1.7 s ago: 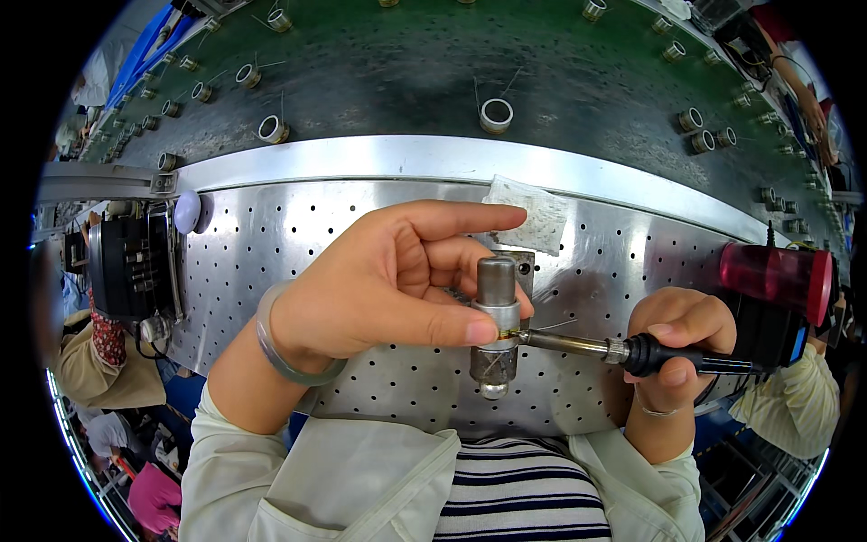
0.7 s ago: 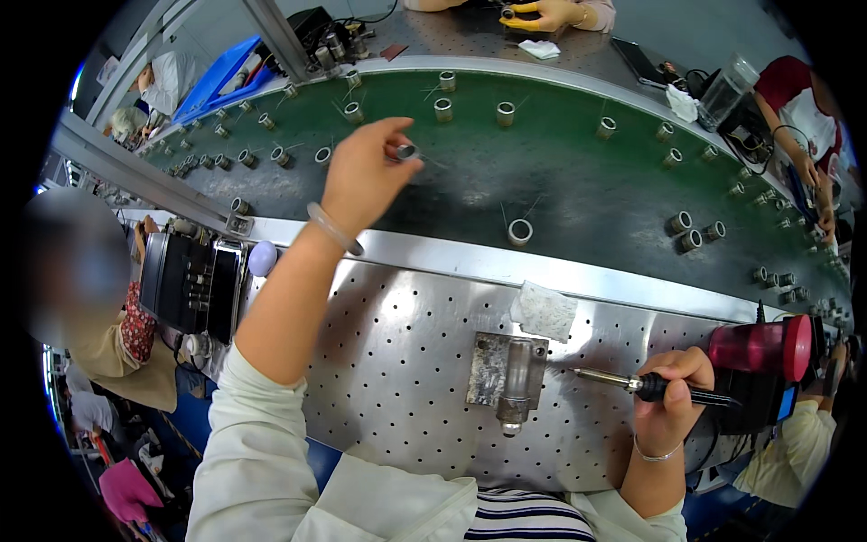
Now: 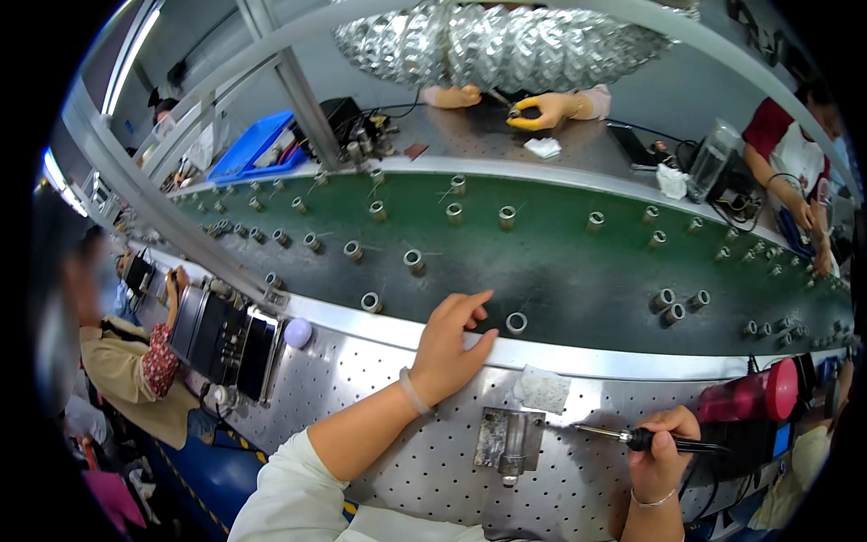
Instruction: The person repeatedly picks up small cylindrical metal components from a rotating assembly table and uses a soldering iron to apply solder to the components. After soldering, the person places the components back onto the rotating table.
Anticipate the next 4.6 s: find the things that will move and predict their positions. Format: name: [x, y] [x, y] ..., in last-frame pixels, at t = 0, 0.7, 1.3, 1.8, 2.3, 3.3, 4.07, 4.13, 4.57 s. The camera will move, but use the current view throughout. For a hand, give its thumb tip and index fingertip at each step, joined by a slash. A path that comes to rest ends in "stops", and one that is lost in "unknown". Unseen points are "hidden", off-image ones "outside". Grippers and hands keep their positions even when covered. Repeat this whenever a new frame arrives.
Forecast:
black-handled soldering iron: [639, 439] [631, 418] [655, 420] [653, 427] [631, 426] [614, 460] stops
small metal cylinder with wire leads: [662, 299] [662, 299] [662, 299] [609, 314] [527, 397] [531, 442] stops
left hand: [493, 335]/[494, 295] [477, 310]/[480, 293] [639, 300]/[662, 258] [604, 322]/[610, 308] [516, 399]/[542, 384] [521, 452]/[529, 434] [519, 452]/[521, 441] stops
right hand: [662, 433]/[654, 430] [644, 409]/[644, 417] [667, 412]/[663, 419] [665, 422]/[661, 425] [650, 419]/[647, 420] [626, 465]/[631, 446] stops

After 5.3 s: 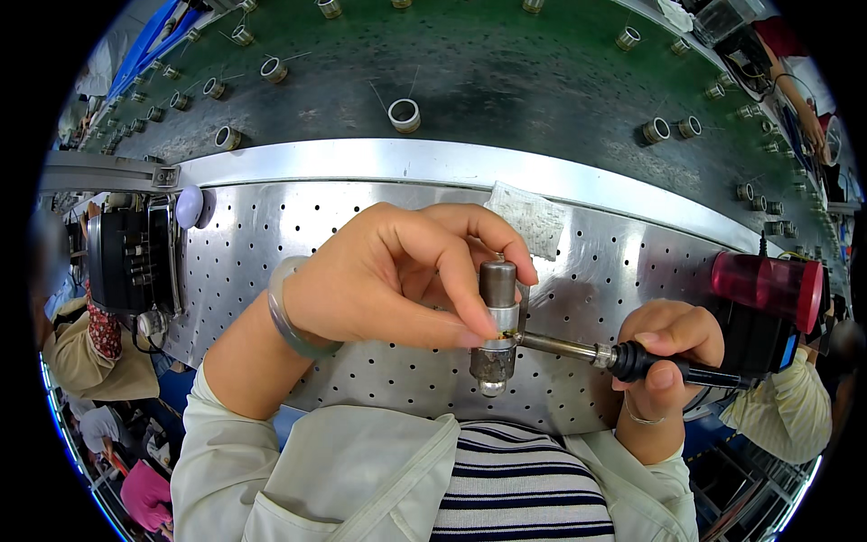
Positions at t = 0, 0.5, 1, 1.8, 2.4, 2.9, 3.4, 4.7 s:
black-handled soldering iron: [629, 360] [627, 365] [652, 352] [643, 354] [634, 359] [638, 354] [668, 340] [726, 353]
small metal cylinder with wire leads: [500, 327] [499, 325] [503, 322] [507, 324] [512, 322] [515, 322] [511, 317] [305, 55]
small metal cylinder with wire leads: [656, 130] [656, 130] [656, 130] [656, 130] [656, 130] [656, 130] [656, 130] [594, 156]
left hand: [472, 343]/[491, 318] [488, 333]/[536, 229] [481, 338]/[528, 210] [490, 338]/[528, 229] [498, 336]/[532, 228] [508, 330]/[532, 227] [494, 316]/[534, 217] [619, 168]/[617, 123]
right hand: [644, 377]/[654, 341] [631, 384]/[648, 348] [682, 362]/[677, 330] [658, 371]/[664, 331] [638, 378]/[655, 338] [649, 373]/[660, 334] [696, 343]/[683, 316] [754, 354]/[734, 340]

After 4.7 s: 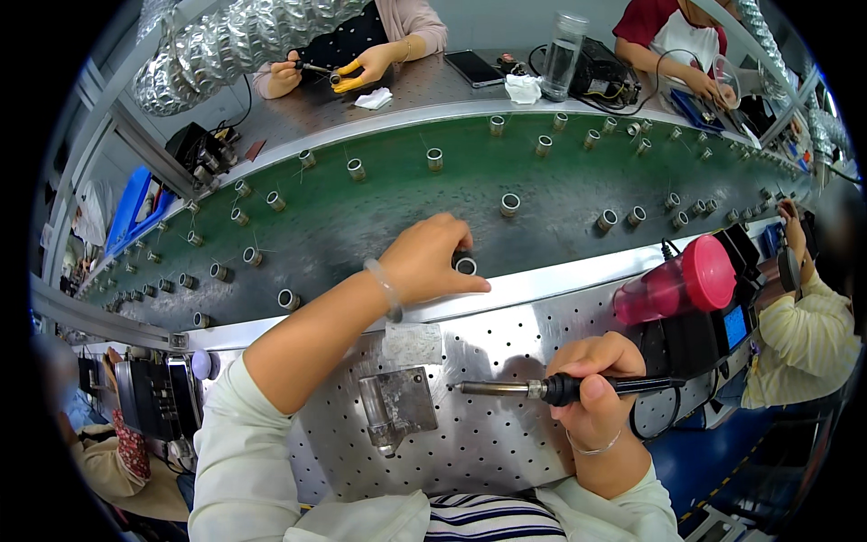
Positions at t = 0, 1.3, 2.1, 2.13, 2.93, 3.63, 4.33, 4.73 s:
black-handled soldering iron: [559, 389] [499, 399] [485, 412] [484, 413] [491, 410] stops
small metal cylinder with wire leads: [465, 266] [360, 412] [355, 404] [355, 404] [359, 403] [368, 402] [378, 405] [377, 403]
left hand: [477, 270]/[465, 234] [374, 412]/[399, 355] [384, 426]/[377, 409] [385, 426]/[376, 410] [382, 422]/[383, 400] [390, 420]/[411, 344] stops
right hand: [589, 378]/[578, 372] [511, 389]/[518, 381] [497, 419]/[500, 392] [497, 421]/[500, 392] [498, 424]/[503, 391] [513, 413]/[518, 388] [509, 403]/[512, 379] [507, 415]/[508, 383]

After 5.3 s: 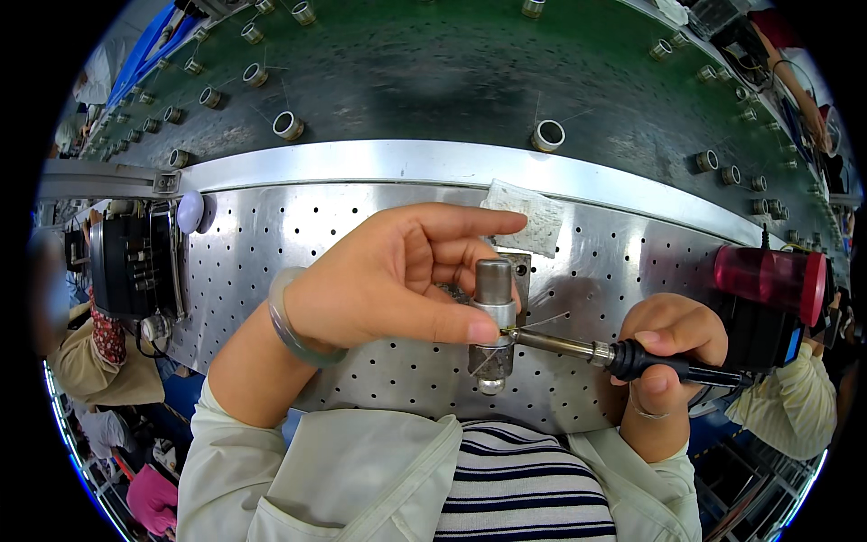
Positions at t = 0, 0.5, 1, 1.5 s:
black-handled soldering iron: [626, 359] [628, 353] [674, 320] [678, 321]
small metal cylinder with wire leads: [496, 322] [497, 321] [480, 145] [226, 74]
left hand: [485, 337]/[515, 224] [487, 336]/[514, 225] [474, 165]/[482, 83] [401, 100]/[370, 25]
right hand: [627, 382]/[647, 336] [637, 376]/[653, 332] [707, 317]/[691, 303] [713, 318]/[695, 308]

